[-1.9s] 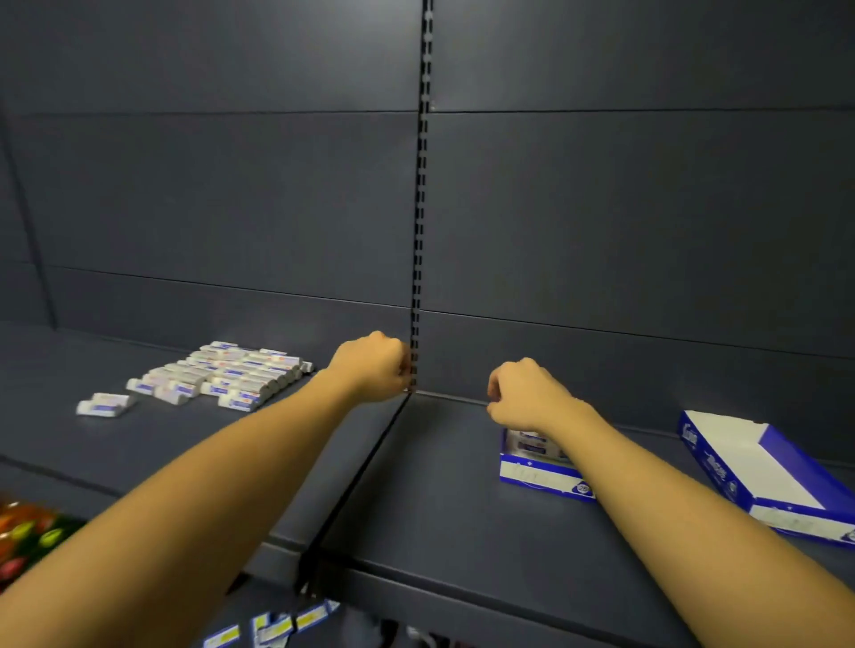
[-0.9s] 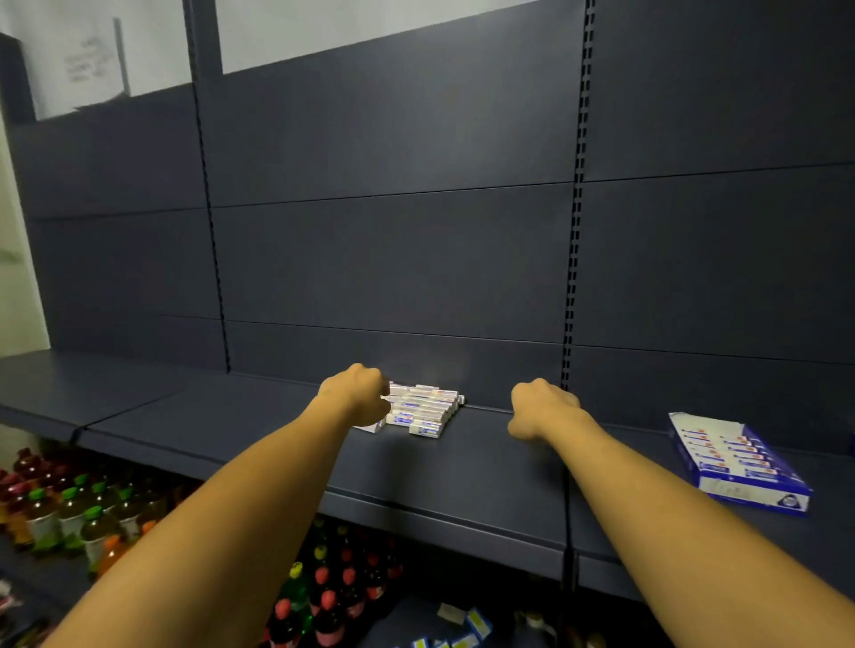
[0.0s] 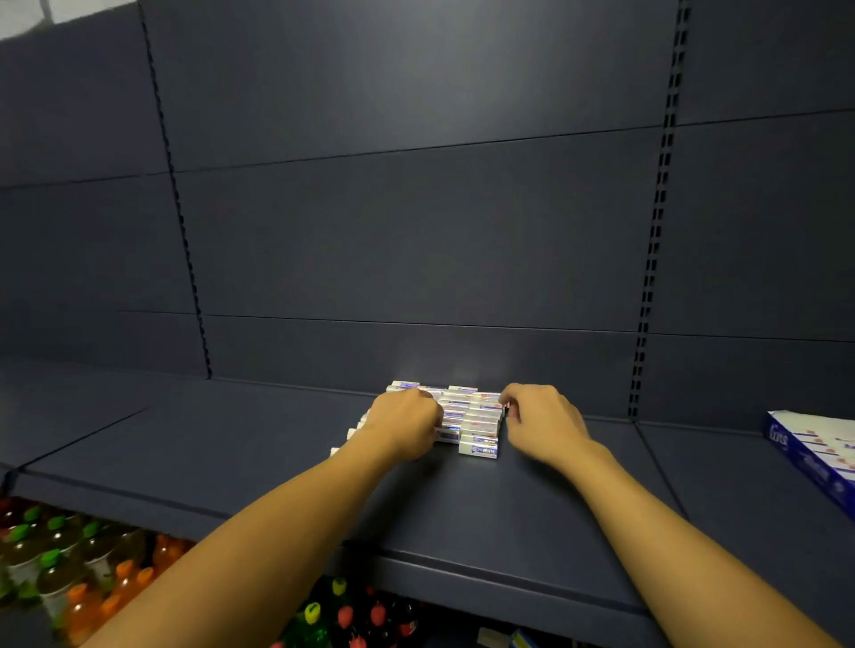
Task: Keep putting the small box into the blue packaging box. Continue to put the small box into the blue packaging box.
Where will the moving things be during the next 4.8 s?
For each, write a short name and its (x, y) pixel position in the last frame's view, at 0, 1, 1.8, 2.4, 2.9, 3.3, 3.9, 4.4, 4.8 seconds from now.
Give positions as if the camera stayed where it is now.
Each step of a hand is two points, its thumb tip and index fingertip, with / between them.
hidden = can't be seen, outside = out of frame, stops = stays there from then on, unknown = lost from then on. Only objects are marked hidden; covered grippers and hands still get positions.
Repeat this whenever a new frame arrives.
small white box with blue label: hidden hidden (442, 404) (488, 374) (553, 407) (671, 445) (825, 483) outside outside
small white box with blue label: (478, 452) (478, 452) (480, 455) (570, 393) (668, 444) outside outside outside outside
left hand: (426, 421)/(433, 420) (442, 422)/(451, 417) (439, 403)/(442, 400) (482, 374)/(484, 370) (544, 406)/(546, 398) (658, 442)/(659, 434) (815, 485)/(807, 473) outside/(844, 423) outside/(854, 424)
right hand: (517, 413)/(502, 400) (493, 432)/(487, 422) (484, 452)/(488, 445) (577, 396)/(583, 395) (684, 448)/(692, 447) outside outside outside outside

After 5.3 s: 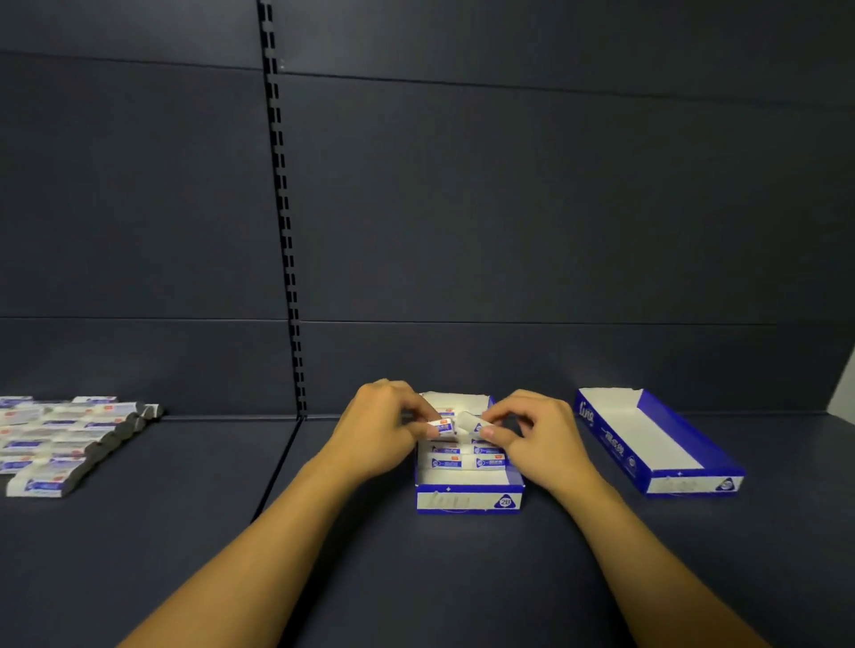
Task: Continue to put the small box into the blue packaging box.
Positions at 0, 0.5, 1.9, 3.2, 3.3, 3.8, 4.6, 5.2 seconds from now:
small white box with blue label: (442, 428) (449, 456) (446, 471) hidden hidden hidden hidden hidden
small white box with blue label: (472, 425) (473, 438) (473, 474) hidden hidden hidden hidden hidden
left hand: (437, 427)/(440, 418) (452, 452)/(447, 442) (441, 468)/(440, 455) (210, 419)/(210, 419) (175, 428)/(175, 425) outside outside outside
right hand: (483, 429)/(484, 420) (482, 440)/(484, 430) (478, 469)/(480, 457) (401, 434)/(391, 415) (387, 441)/(378, 423) (197, 485)/(204, 462) (61, 471)/(63, 453) (33, 467)/(28, 442)

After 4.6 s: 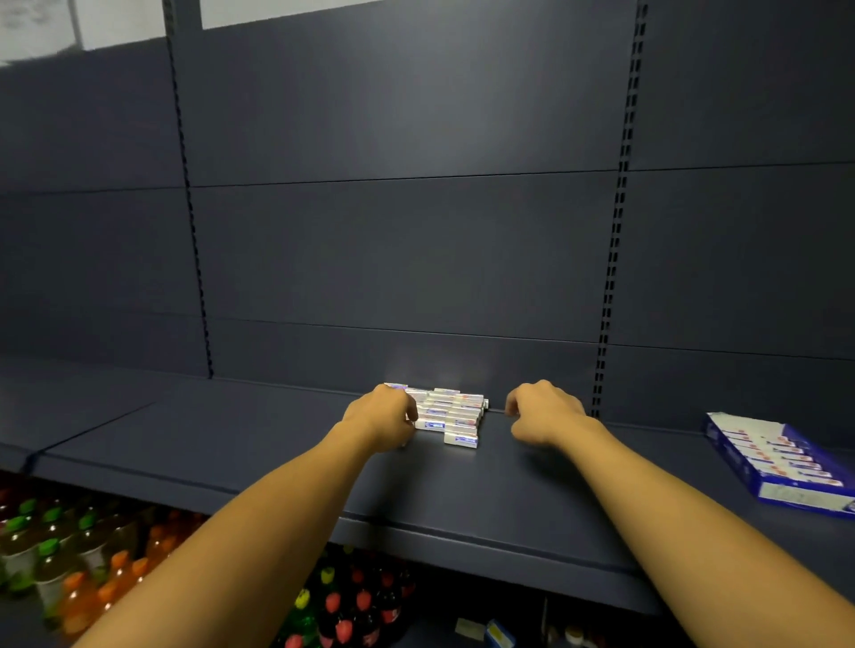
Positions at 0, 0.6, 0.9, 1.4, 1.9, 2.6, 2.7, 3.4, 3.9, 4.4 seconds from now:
small white box with blue label: (429, 426) (429, 426) (429, 426) (429, 426) (431, 432) (431, 439) (428, 437) (515, 393) (640, 411) (749, 442)
small white box with blue label: (460, 440) (460, 440) (460, 440) (460, 440) (458, 442) (466, 451) (472, 456) (605, 432) (818, 485) outside
left hand: (403, 426)/(414, 419) (423, 406)/(424, 405) (424, 410)/(427, 410) (428, 418)/(426, 415) (426, 424)/(432, 421) (423, 434)/(431, 434) (412, 426)/(420, 431) (500, 386)/(512, 388) (617, 406)/(626, 407) (726, 438)/(725, 432)
right hand: (526, 423)/(509, 415) (473, 423)/(464, 408) (499, 439)/(477, 422) (495, 441)/(473, 428) (476, 446)/(470, 441) (473, 456)/(472, 451) (484, 455)/(482, 453) (623, 433)/(633, 425) (837, 492)/(844, 472) outside

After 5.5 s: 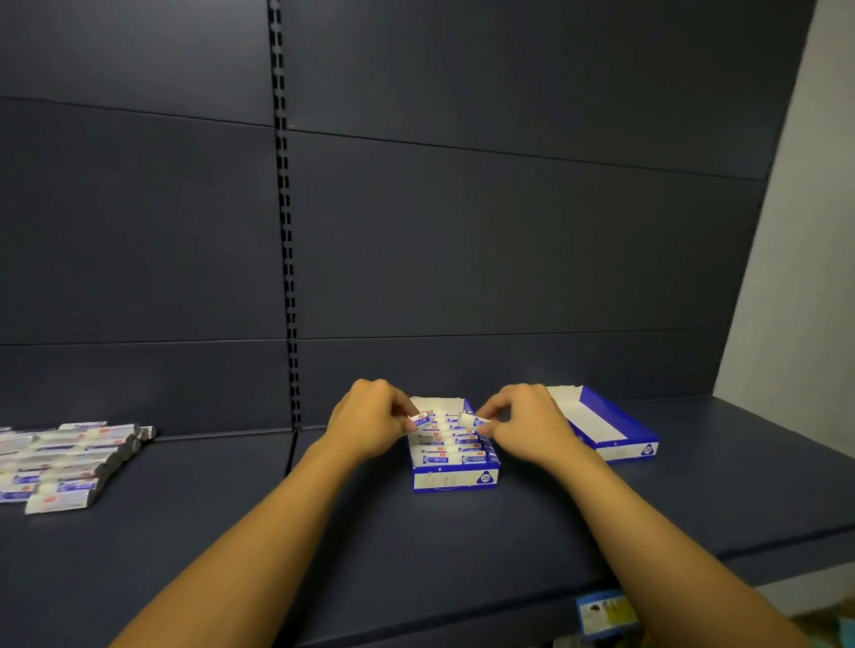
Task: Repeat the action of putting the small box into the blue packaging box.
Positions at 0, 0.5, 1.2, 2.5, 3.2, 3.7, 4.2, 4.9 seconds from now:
small white box with blue label: (421, 421) (436, 426) (442, 456) (442, 463) (444, 460) (434, 464) hidden hidden
small white box with blue label: (472, 421) (459, 424) (460, 449) (462, 462) (471, 460) (471, 460) hidden hidden
left hand: (413, 425)/(414, 416) (428, 430)/(429, 421) (437, 455)/(437, 440) (434, 459)/(433, 454) (436, 460)/(434, 452) (327, 416)/(326, 421) (159, 443)/(160, 441) outside
right hand: (477, 427)/(477, 415) (465, 431)/(465, 422) (467, 453)/(468, 442) (468, 460)/(467, 453) (466, 441)/(466, 439) (406, 409)/(398, 401) (316, 436)/(313, 431) (66, 512)/(73, 492)

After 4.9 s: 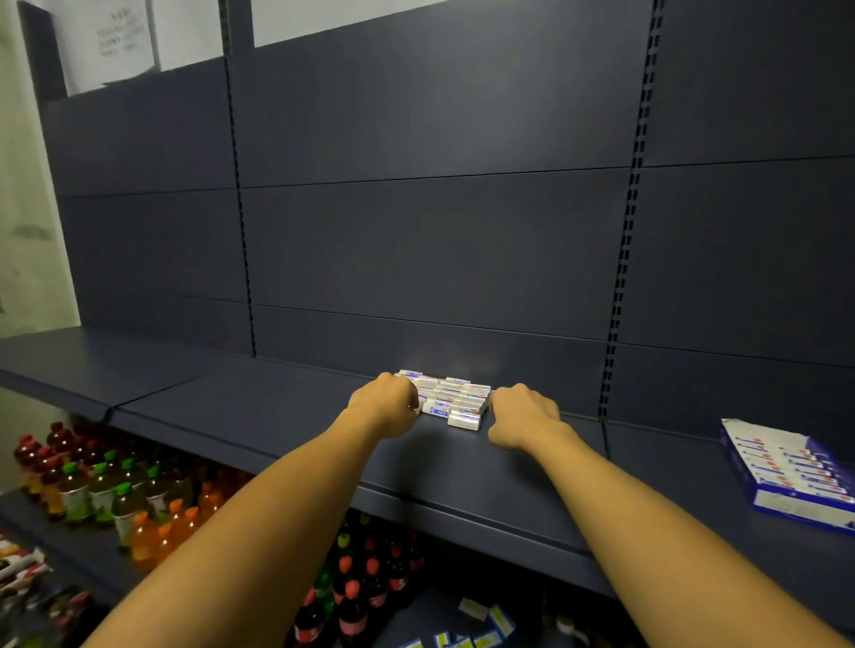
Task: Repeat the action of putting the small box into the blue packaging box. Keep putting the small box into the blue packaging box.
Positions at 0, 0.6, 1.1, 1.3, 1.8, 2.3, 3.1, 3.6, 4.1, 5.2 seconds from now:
small white box with blue label: hidden hidden hidden (444, 403) (444, 393) (442, 399) (439, 397) (475, 390) (551, 416) (749, 426)
small white box with blue label: (465, 415) (465, 415) (465, 415) (465, 415) (463, 416) (456, 422) (478, 419) (534, 416) (639, 459) (833, 426)
left hand: (409, 409)/(412, 407) (394, 392)/(404, 394) (433, 404)/(440, 400) (435, 407)/(438, 401) (437, 385)/(446, 383) (435, 390)/(445, 387) (428, 385)/(436, 385) (455, 381)/(468, 385) (524, 404)/(541, 411) (737, 428)/(736, 425)
right hand: (503, 425)/(500, 416) (478, 396)/(466, 388) (513, 407)/(497, 386) (504, 399)/(486, 383) (474, 418)/(476, 412) (458, 430)/(463, 420) (489, 421)/(485, 417) (550, 427)/(551, 420) (664, 469)/(667, 467) (853, 432)/(845, 423)

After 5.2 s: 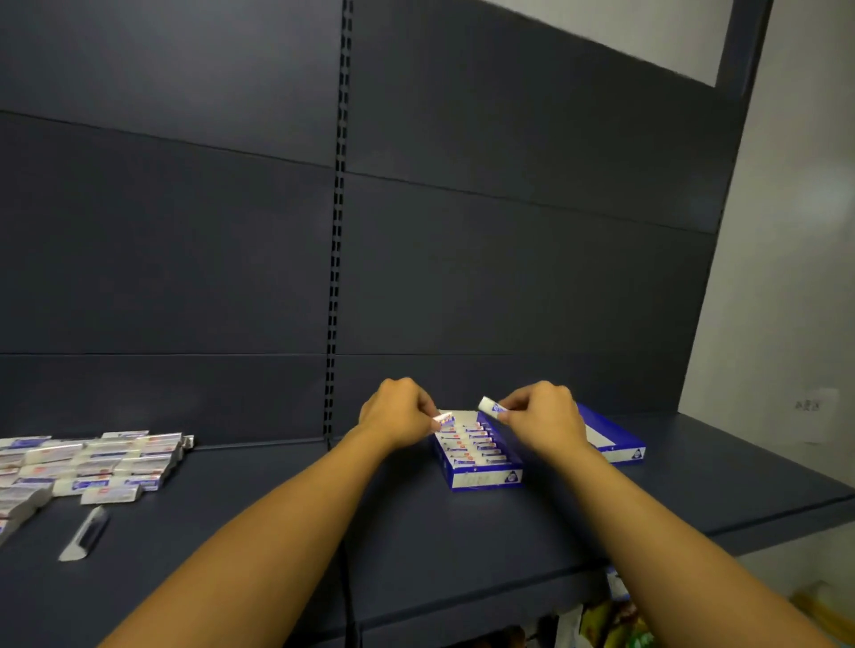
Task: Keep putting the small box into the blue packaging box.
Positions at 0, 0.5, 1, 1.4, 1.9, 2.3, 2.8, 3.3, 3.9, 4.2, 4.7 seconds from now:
small white box with blue label: (444, 420) (460, 417) (472, 452) (476, 464) stops
small white box with blue label: (493, 408) (487, 414) (491, 429) (487, 453) (492, 462) (491, 463) (492, 467) (487, 469) (489, 467) (488, 468) (498, 466)
left hand: (436, 424)/(435, 421) (454, 421)/(455, 415) (468, 453)/(469, 445) (467, 463)/(468, 456) (462, 469)/(464, 466) (463, 467)/(465, 465) (460, 467)/(462, 462) (460, 466)/(465, 464) (461, 465)/(463, 466) (461, 463)/(464, 465) (465, 440)/(471, 443)
right hand: (503, 410)/(498, 403) (493, 422)/(493, 416) (495, 437)/(499, 429) (491, 456)/(491, 447) (494, 466)/(492, 455) (495, 466)/(494, 456) (499, 466)/(497, 462) (502, 465)/(490, 463) (501, 466)/(491, 464) (502, 466)/(491, 464) (503, 451)/(497, 452)

